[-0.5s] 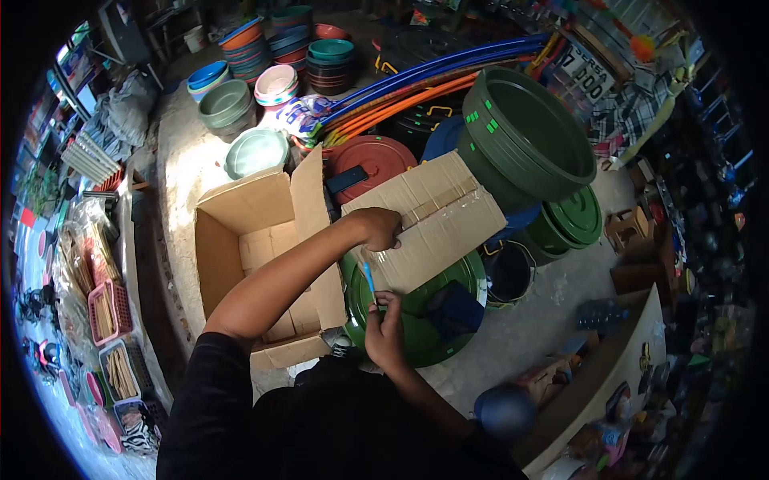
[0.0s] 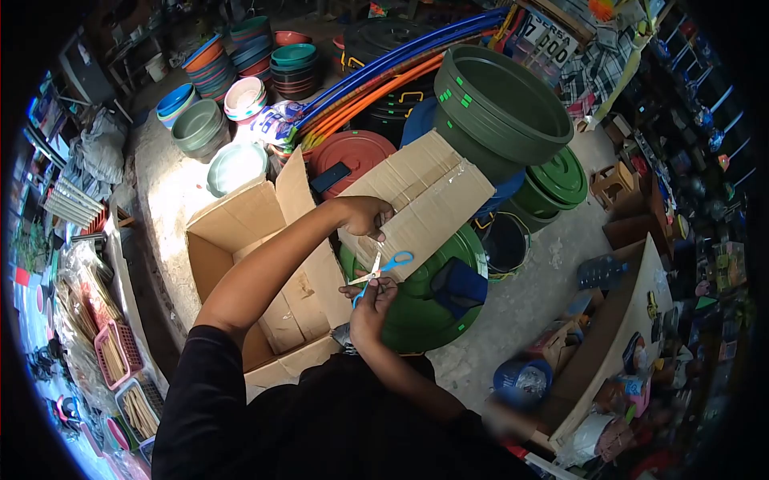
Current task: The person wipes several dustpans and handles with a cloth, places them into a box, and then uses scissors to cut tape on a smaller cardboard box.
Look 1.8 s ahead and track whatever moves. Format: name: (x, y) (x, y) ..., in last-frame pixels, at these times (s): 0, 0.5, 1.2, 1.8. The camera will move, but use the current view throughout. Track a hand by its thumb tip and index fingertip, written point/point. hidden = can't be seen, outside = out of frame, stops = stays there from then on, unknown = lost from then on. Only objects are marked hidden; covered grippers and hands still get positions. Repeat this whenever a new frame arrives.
blue-handled scissors: (375, 274) (370, 252) (357, 277) (363, 258)
left hand: (382, 245)/(380, 231) (387, 233)/(381, 225) (372, 231)/(386, 204) (369, 232)/(377, 190)
right hand: (373, 280)/(377, 278) (364, 256)/(365, 253) (352, 281)/(350, 279) (355, 258)/(359, 257)

